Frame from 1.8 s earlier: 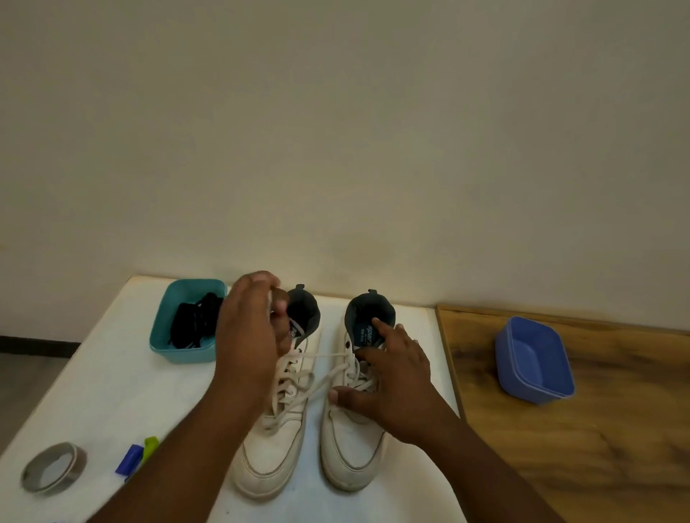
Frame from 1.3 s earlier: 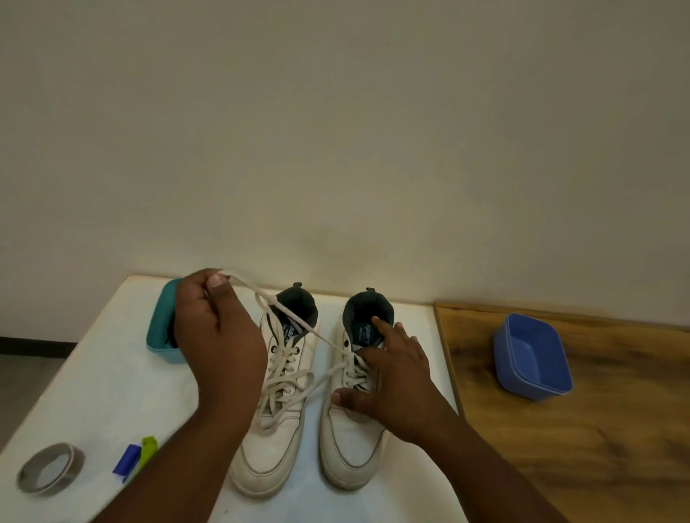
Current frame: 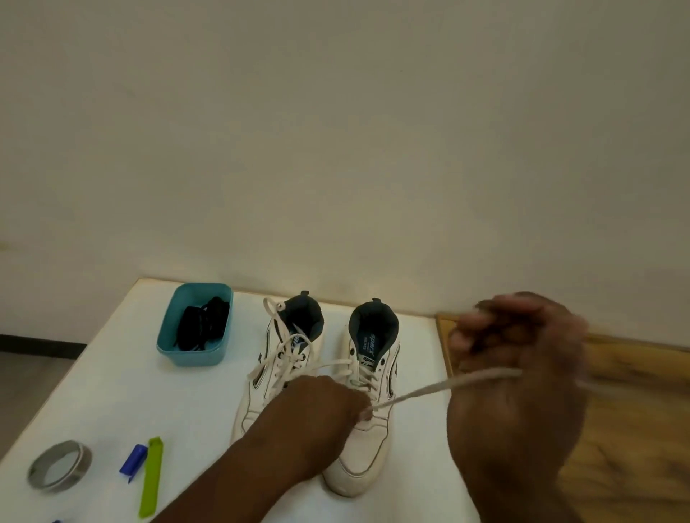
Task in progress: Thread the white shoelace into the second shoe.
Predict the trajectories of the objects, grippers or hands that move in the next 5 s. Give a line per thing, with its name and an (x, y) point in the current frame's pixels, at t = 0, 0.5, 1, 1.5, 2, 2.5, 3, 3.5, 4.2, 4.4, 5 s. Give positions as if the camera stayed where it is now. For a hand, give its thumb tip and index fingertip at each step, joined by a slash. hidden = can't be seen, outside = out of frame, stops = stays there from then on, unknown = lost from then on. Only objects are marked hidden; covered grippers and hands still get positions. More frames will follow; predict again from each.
white shoelace: (404, 396) (368, 390) (364, 397) (373, 402) (376, 408) (376, 411) (381, 414) (375, 382) (376, 380) (392, 373) (390, 377)
left hand: (358, 411)/(374, 405) (362, 364)/(373, 371) (342, 340)/(352, 354) (361, 359)/(358, 356) (372, 366)/(373, 365) (366, 369)/(366, 366) (387, 367)/(375, 357) (406, 413)/(377, 347) (387, 403)/(374, 339) (387, 403)/(377, 339) (380, 354)/(368, 338)
right hand: (538, 296)/(496, 303) (358, 379)/(352, 387) (386, 361)/(379, 343) (386, 372)/(376, 358) (394, 375)/(382, 364) (390, 379)/(384, 368) (396, 370)/(392, 354) (393, 375)/(390, 365) (394, 373)/(395, 370) (465, 342)/(459, 354) (459, 327)/(472, 311)

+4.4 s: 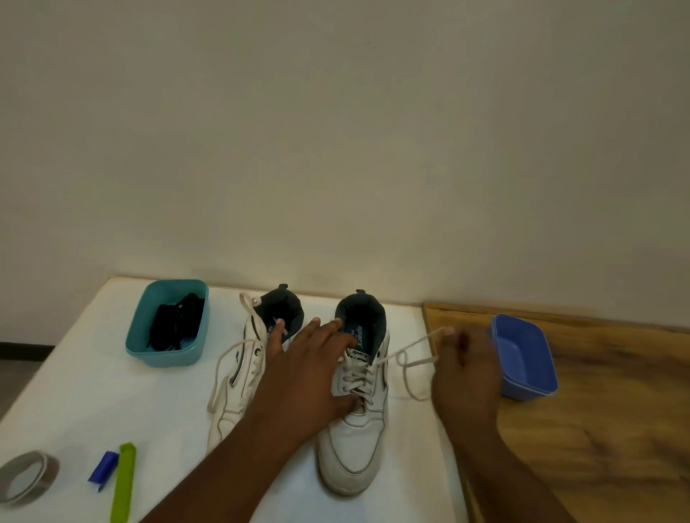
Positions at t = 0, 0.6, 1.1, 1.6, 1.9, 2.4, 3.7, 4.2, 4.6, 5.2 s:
white shoelace: (372, 367) (367, 372) (376, 368) (356, 386) (359, 392) (355, 385) (338, 394) (324, 368) (329, 358) (307, 354)
left hand: (367, 397)/(356, 332) (355, 348)/(344, 332) (362, 373)/(371, 361) (337, 331)/(364, 347) (353, 354)/(365, 377) (350, 367)/(363, 394) (326, 345)/(333, 340) (260, 271)/(277, 275) (232, 279)/(258, 286) (253, 313)/(264, 294)
right hand: (446, 331)/(440, 344) (438, 317)/(450, 299) (444, 314)/(426, 333) (368, 363)/(362, 353) (392, 356)/(369, 338) (351, 350)/(337, 362) (348, 355)/(333, 345) (329, 373)/(348, 337) (325, 386)/(348, 337) (320, 390)/(317, 385)

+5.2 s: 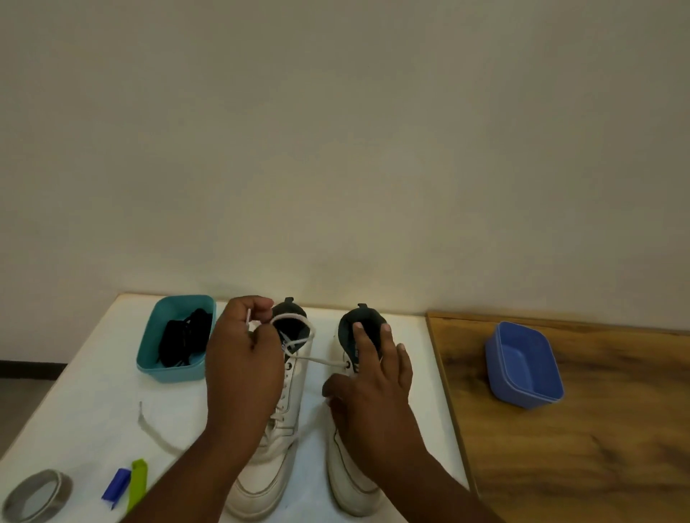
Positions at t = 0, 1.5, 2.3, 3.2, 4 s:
white shoelace: (315, 362) (368, 385) (364, 390) (372, 394) (389, 381)
left hand: (262, 324)/(273, 305) (372, 384)/(378, 383) (359, 356)/(363, 349) (356, 365)/(365, 359) (382, 362)/(378, 350)
right hand: (328, 398)/(324, 394) (351, 395)/(340, 403) (383, 367)/(369, 360) (382, 379)/(385, 364) (423, 351)/(414, 356)

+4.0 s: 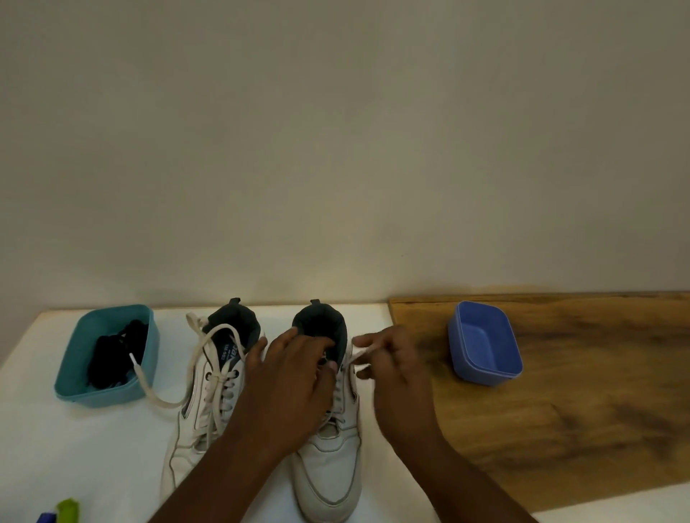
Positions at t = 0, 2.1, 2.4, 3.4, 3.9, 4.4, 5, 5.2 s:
white shoelace: (342, 377) (327, 389) (332, 385) (324, 381) (329, 385) (321, 390) (321, 385) (321, 382)
left hand: (333, 359)/(332, 345) (332, 402)/(324, 388) (320, 365)/(326, 354) (314, 353)/(312, 358) (317, 356)/(317, 365) (309, 357)/(312, 364) (296, 364)/(297, 375) (293, 358)/(283, 397)
right hand: (376, 342)/(367, 349) (346, 376)/(348, 393) (379, 352)/(377, 364) (319, 370)/(331, 359) (364, 380)/(396, 386) (327, 377)/(332, 378) (358, 365)/(369, 378) (391, 381)/(397, 394)

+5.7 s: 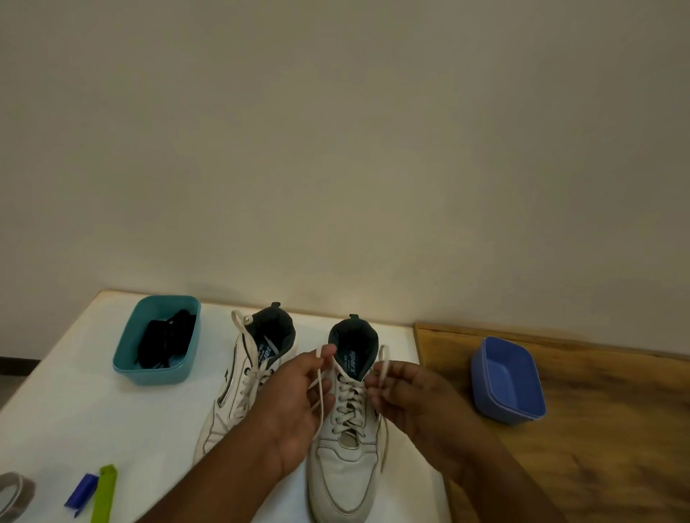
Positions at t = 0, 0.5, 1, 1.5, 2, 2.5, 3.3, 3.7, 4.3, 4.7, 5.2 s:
white shoelace: (348, 397) (352, 394) (356, 393) (364, 394) (362, 388) (358, 383) (359, 375) (358, 389) (362, 377) (360, 383) (355, 388)
left hand: (322, 362)/(341, 353) (329, 355)/(342, 338) (345, 367)/(353, 353) (357, 378)/(359, 366) (344, 362)/(360, 359) (351, 368)/(356, 358) (346, 361)/(361, 353) (329, 358)/(342, 348) (360, 376)/(358, 358) (364, 383)/(360, 357) (355, 369)/(359, 383)
right hand: (384, 390)/(372, 376) (383, 373)/(372, 362) (370, 386)/(372, 386) (377, 388)/(371, 390) (385, 369)/(373, 375) (382, 367)/(369, 372) (379, 368)/(367, 365) (398, 362)/(385, 363) (380, 369)/(364, 374) (372, 378)/(356, 376) (366, 378)/(372, 367)

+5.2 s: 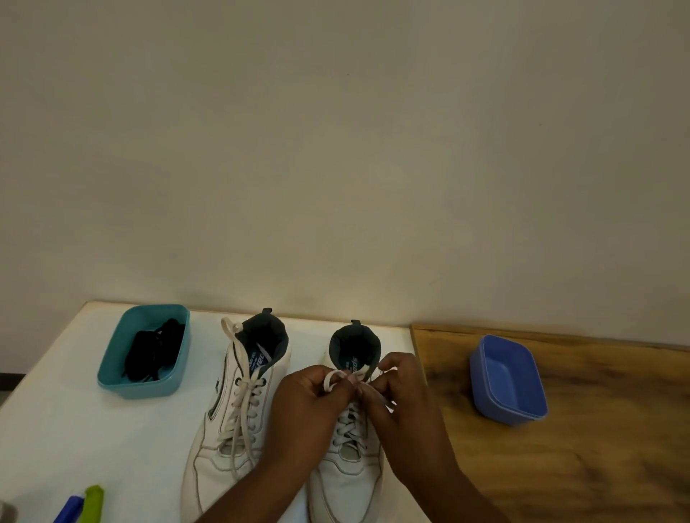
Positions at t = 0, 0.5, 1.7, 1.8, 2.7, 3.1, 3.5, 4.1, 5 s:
white shoelace: (351, 394) (355, 399) (356, 402) (357, 404) (354, 400) (360, 402) (360, 407) (358, 399) (356, 404)
left hand: (351, 373)/(356, 388) (362, 380)/(356, 402) (304, 367)/(330, 388) (305, 368)/(333, 388) (319, 374)/(315, 353) (358, 387)/(360, 367) (354, 386)/(357, 359) (347, 380)/(350, 363) (345, 376)/(344, 376)
right hand: (362, 383)/(368, 370) (365, 391)/(365, 391) (388, 399)/(400, 430) (392, 406)/(405, 430) (390, 394)/(381, 397) (368, 400)/(371, 394) (373, 381)/(363, 364) (381, 363)/(366, 360) (386, 413)/(390, 437)

